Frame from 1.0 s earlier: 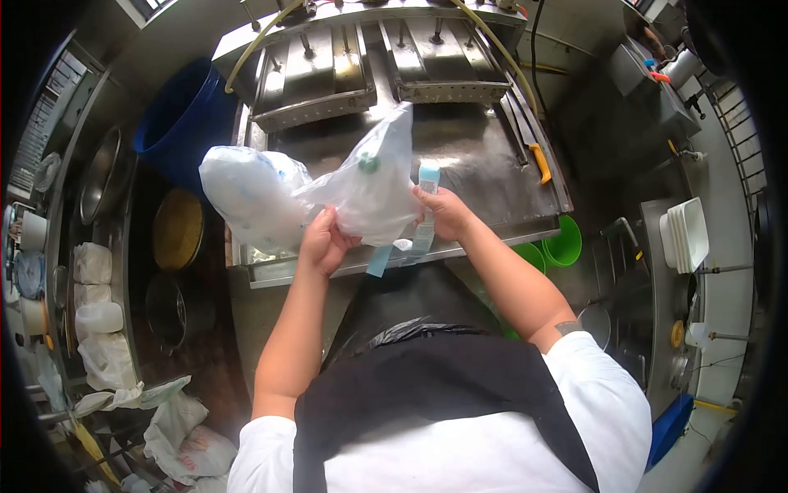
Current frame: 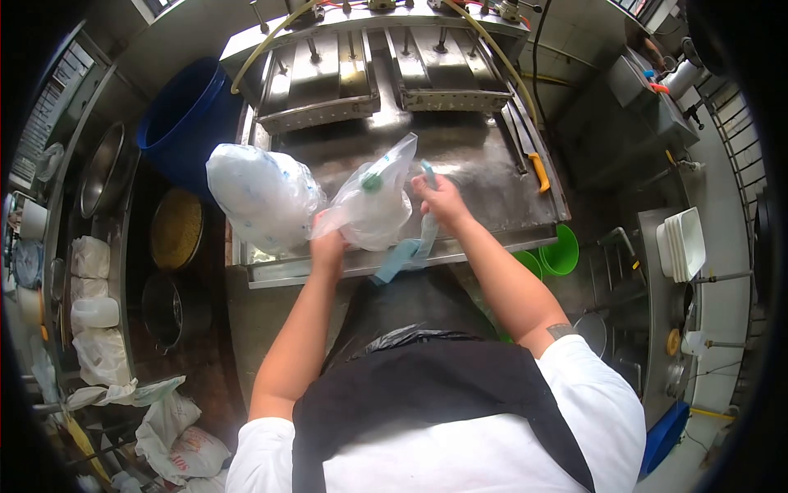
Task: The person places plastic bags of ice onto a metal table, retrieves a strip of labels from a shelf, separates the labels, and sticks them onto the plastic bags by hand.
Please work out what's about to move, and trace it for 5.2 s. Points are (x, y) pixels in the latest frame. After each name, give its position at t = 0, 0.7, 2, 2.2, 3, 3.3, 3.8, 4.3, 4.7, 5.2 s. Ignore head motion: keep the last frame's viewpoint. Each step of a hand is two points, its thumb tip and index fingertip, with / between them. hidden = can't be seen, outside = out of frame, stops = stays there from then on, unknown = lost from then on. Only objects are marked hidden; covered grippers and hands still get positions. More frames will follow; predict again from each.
light blue strip of labels: (427, 222) (397, 256) (406, 261) (421, 268) (332, 310) (337, 311) (340, 292) (367, 296) (367, 288) (360, 271)
small white printed label: hidden hidden hidden hidden hidden (334, 307) (342, 292) (361, 295) (321, 271) (366, 285)
left hand: (337, 216)/(339, 208) (381, 243)/(338, 199) (356, 248)/(316, 209) (362, 281)/(342, 256) (318, 296)/(326, 294) (321, 287)/(329, 292) (331, 300)/(326, 293) (355, 301)/(355, 295) (313, 267)/(310, 263) (349, 284)/(339, 266)
right hand: (411, 180)/(413, 182) (388, 216)/(388, 210) (397, 234)/(401, 219) (414, 268)/(413, 273) (332, 313)/(330, 318) (338, 324)/(334, 320) (351, 297)/(347, 301) (364, 310)/(368, 304) (376, 297)/(363, 271) (386, 292)/(361, 275)

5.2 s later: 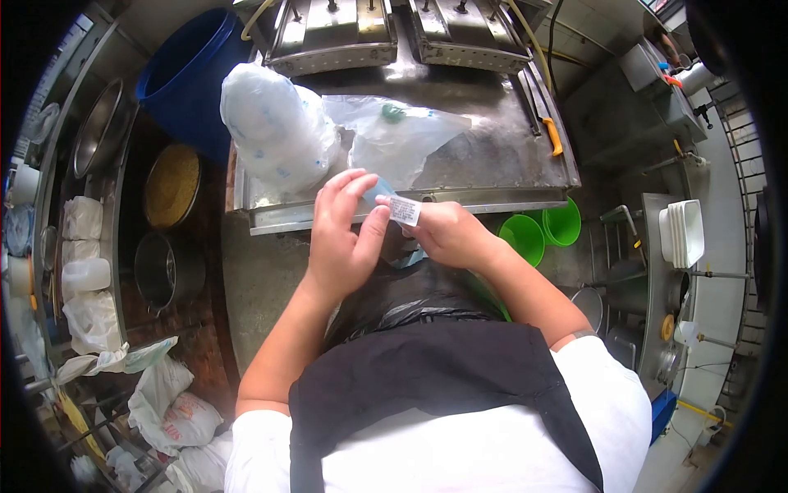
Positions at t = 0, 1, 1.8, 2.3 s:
light blue strip of labels: (387, 200) (416, 210) (426, 206) (447, 201)
left hand: (380, 208)/(371, 186) (389, 146)/(389, 137) (386, 150)/(368, 130) (378, 186)/(336, 137)
right hand: (413, 226)/(389, 203) (426, 220)/(414, 213) (431, 212)/(424, 208) (447, 204)/(441, 199)

